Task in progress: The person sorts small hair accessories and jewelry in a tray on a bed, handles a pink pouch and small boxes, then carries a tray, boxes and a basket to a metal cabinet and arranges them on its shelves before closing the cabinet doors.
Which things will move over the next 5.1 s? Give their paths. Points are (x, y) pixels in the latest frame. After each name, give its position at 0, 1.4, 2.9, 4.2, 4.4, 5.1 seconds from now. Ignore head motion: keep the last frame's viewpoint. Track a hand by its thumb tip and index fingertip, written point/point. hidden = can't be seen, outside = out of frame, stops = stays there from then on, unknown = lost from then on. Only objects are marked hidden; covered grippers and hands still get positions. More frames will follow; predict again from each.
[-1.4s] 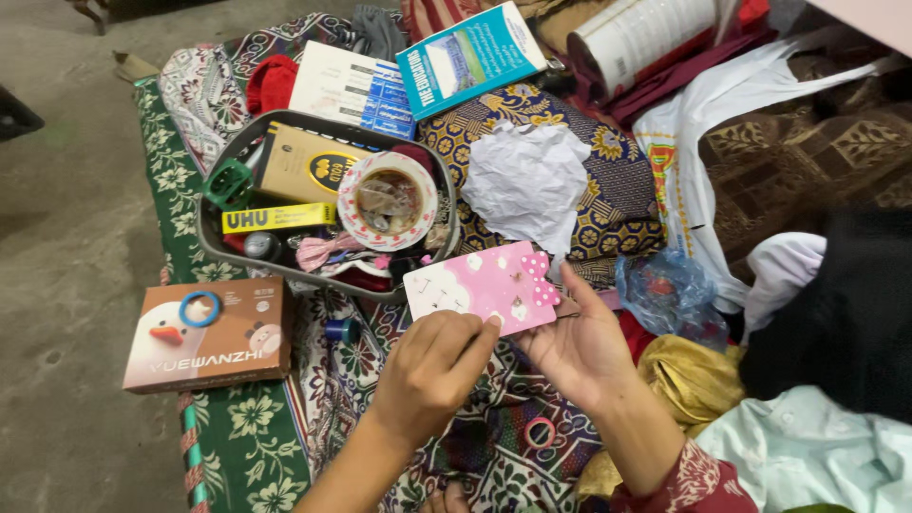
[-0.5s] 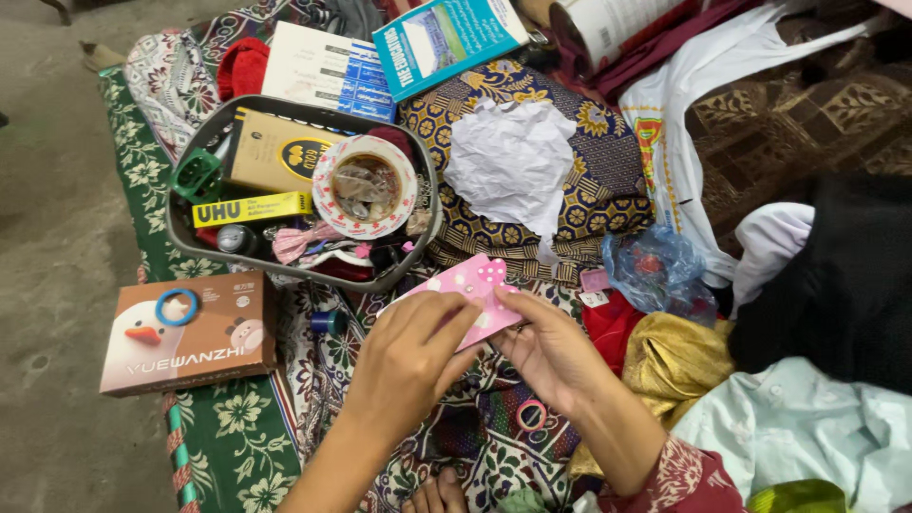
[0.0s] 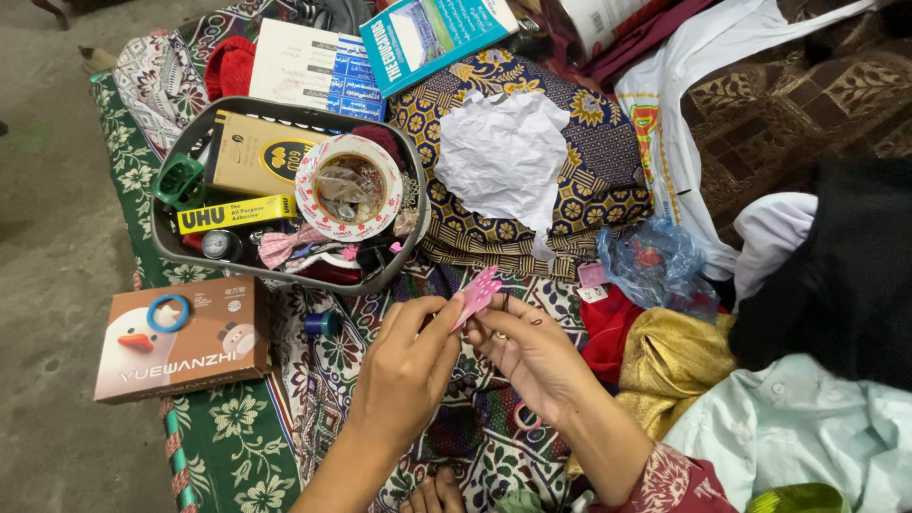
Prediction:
pink polka-dot hair clip card: (476, 296) (487, 293) hidden outside outside outside
bunch of metal hairpins: (534, 322) (536, 306) hidden outside outside (11, 260)
right hand: (487, 311)/(477, 303) (497, 307)/(498, 296) unknown

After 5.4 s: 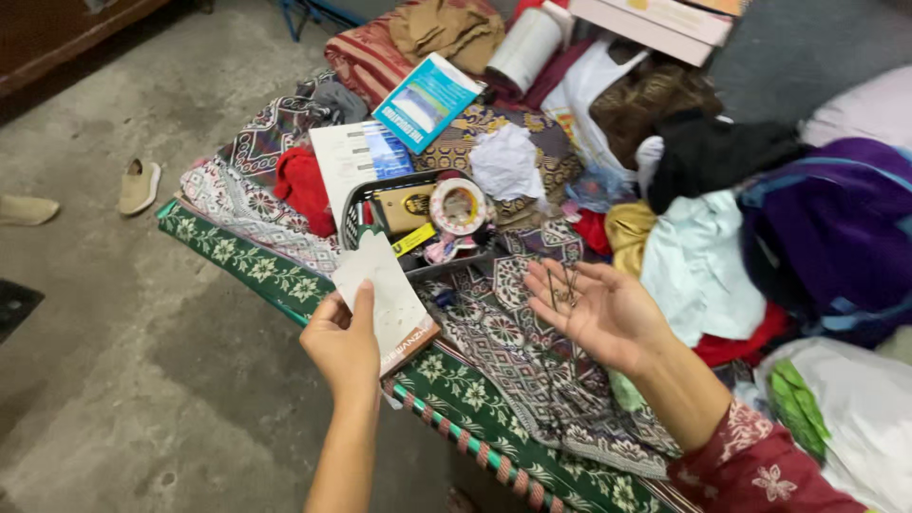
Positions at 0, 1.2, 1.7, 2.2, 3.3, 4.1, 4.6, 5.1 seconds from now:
pink polka-dot hair clip card: (380, 296) (388, 184) (520, 295) stops
grey plastic basket of accessories: (416, 224) (416, 224) (416, 224) (416, 224) (529, 286) (554, 345) stops
left hand: (366, 289)/(367, 289) (380, 207)/(387, 176) (355, 241)/(340, 210) (367, 258)/(331, 238) (453, 313)/(457, 308) (456, 335)/(438, 307) (460, 251)/(451, 230) (560, 214)/(571, 196)
right hand: (580, 268)/(549, 265) (482, 225)/(457, 232) (502, 231)/(467, 244) (495, 211)/(460, 214) (642, 311)/(625, 310) (655, 353)/(647, 351) (624, 251)/(625, 247) (580, 225)/(577, 207)

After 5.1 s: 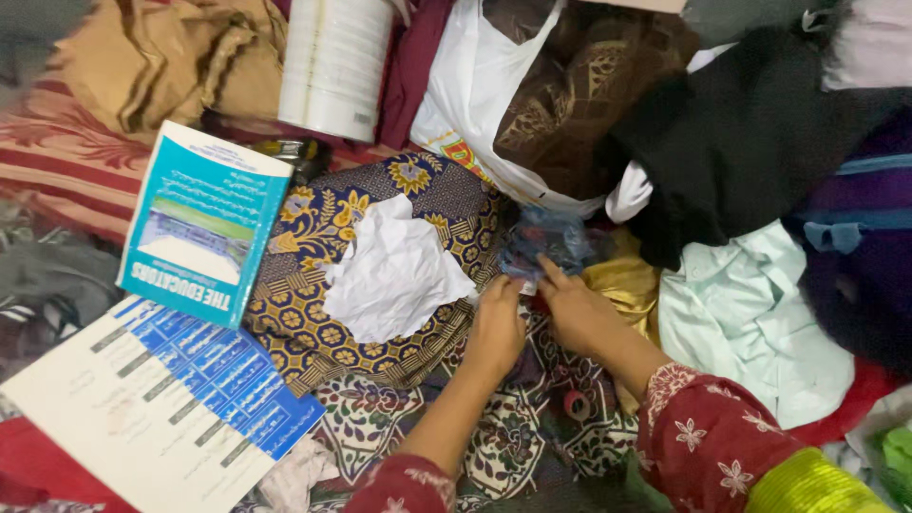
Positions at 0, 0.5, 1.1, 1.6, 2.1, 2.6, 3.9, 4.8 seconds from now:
small white earring card: (529, 288) (533, 373) outside outside outside outside outside outside
left hand: (516, 314)/(520, 276) (534, 306)/(530, 287) outside outside outside outside outside outside
right hand: (552, 315)/(534, 279) (600, 289)/(602, 258) outside/(601, 495) outside outside outside outside outside

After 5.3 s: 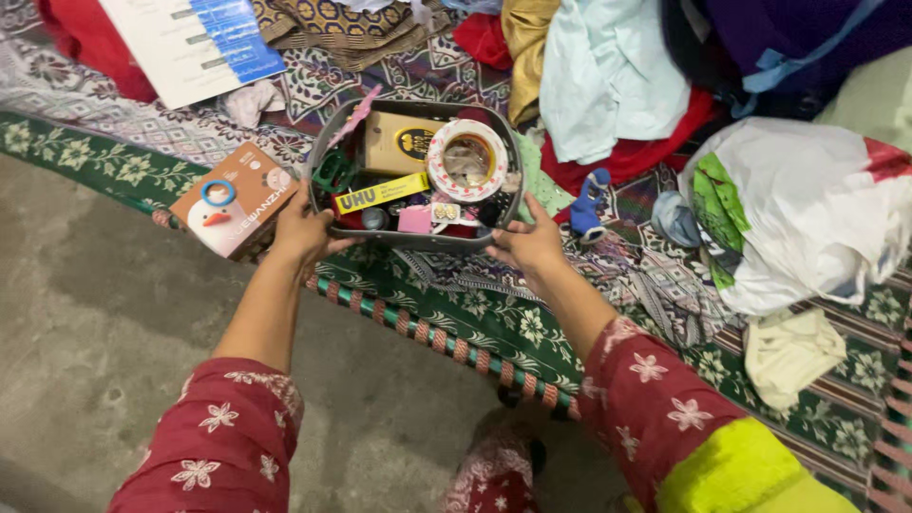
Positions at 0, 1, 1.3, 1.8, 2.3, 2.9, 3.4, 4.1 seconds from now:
left hand: (340, 204)/(324, 158) (350, 212)/(352, 211) (287, 141)/(272, 118) (328, 8)/outside outside outside outside outside
right hand: (480, 219)/(524, 165) (506, 212)/(518, 188) (548, 138)/(563, 104) outside outside outside outside outside

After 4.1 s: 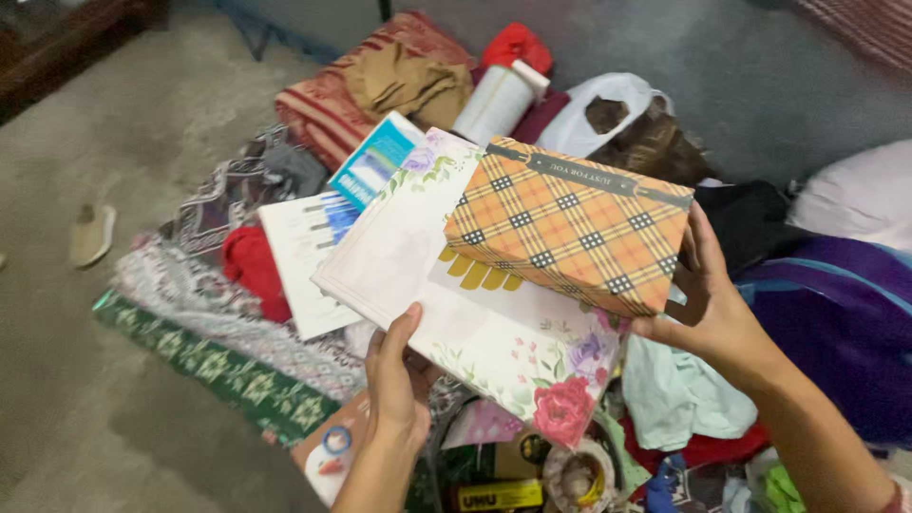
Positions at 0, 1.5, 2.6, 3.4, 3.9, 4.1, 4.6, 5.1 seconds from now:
pale pink floral box: (473, 289) outside outside outside outside outside outside outside
orange plaid gift bag: (570, 225) hidden outside outside outside outside outside outside
left hand: (418, 310)/(418, 305) outside outside outside outside outside outside outside
right hand: (648, 329)/(709, 207) outside outside outside outside outside outside outside

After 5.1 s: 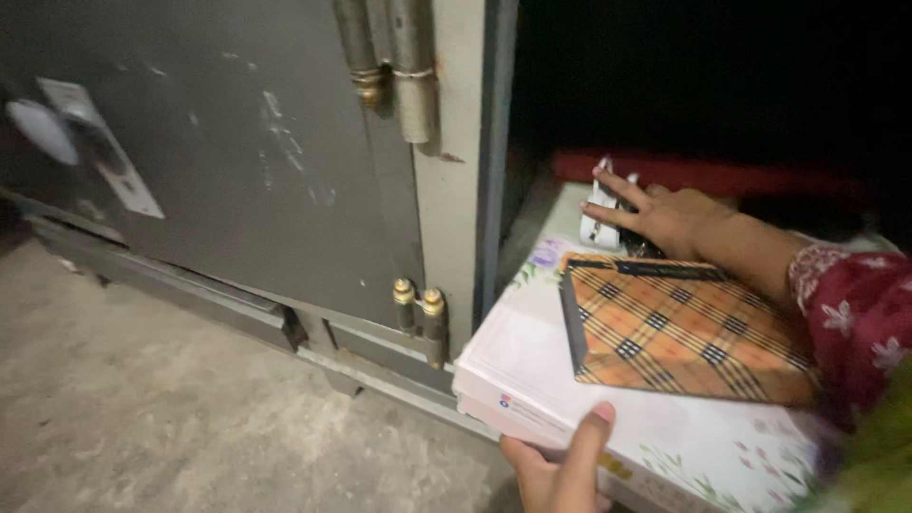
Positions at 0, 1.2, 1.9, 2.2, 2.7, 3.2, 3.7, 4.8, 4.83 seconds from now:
pale pink floral box: (648, 392) (650, 403) (661, 383) (670, 370) (654, 337) (656, 336) (675, 371) stops
orange plaid gift bag: (684, 331) (675, 322) (692, 306) (699, 296) (691, 268) (692, 269) (729, 306) (743, 308) (745, 308)
small white purse with black spots: (606, 209) (664, 203) (794, 239) (823, 258) hidden hidden hidden (888, 249) (888, 249)
black star-shaped purse with chain: (641, 242) (713, 217) (815, 266) hidden hidden hidden hidden outside outside
left hand: (592, 399)/(529, 392) (588, 394)/(541, 381) (592, 372)/(544, 364) (611, 356)/(554, 351) (604, 321)/(545, 315) (612, 328)/(507, 304) (718, 368)/(713, 271) (767, 399)/(727, 352) (769, 402)/(727, 344)
right hand: (647, 245)/(577, 218) (670, 260)/(685, 183) (746, 275)/(759, 215) (750, 260)/(762, 236) (784, 224)/(773, 246) (718, 315)/(727, 318) (741, 365)/(868, 279) (791, 303)/(792, 293) (796, 303)/(797, 294)

